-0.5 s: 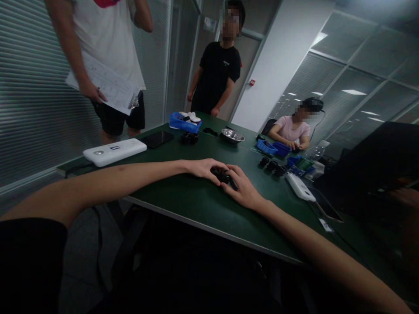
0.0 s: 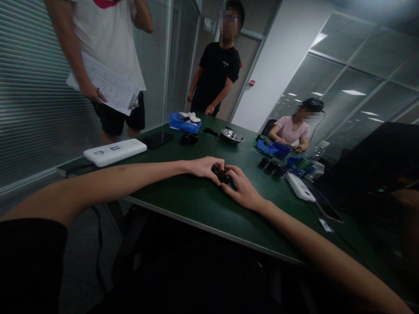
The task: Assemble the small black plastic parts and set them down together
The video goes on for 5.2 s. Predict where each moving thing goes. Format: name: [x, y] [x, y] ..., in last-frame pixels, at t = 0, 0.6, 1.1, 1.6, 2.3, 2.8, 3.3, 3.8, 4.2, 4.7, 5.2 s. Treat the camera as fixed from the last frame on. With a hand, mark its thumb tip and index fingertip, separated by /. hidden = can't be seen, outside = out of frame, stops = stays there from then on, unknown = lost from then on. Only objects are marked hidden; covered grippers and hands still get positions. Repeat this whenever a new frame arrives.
left hand: [219, 186]/[222, 174] [220, 186]/[228, 175] [220, 186]/[228, 174] [220, 187]/[225, 175] [220, 183]/[229, 173] stops
right hand: [223, 186]/[222, 179] [223, 186]/[221, 178] [223, 186]/[222, 178] [223, 187]/[222, 179] [223, 185]/[223, 178] [224, 182]/[223, 180] [228, 182]/[223, 178] [231, 181]/[223, 178] [232, 180]/[223, 177] [228, 183]/[222, 178] [232, 181]/[223, 177]

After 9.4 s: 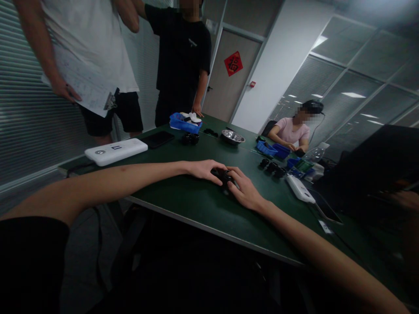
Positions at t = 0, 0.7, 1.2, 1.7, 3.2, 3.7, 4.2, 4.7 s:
right hand: [228, 182]/[222, 177] [233, 181]/[226, 177] [228, 180]/[228, 173] [228, 181]/[227, 172] [227, 181]/[227, 169] stops

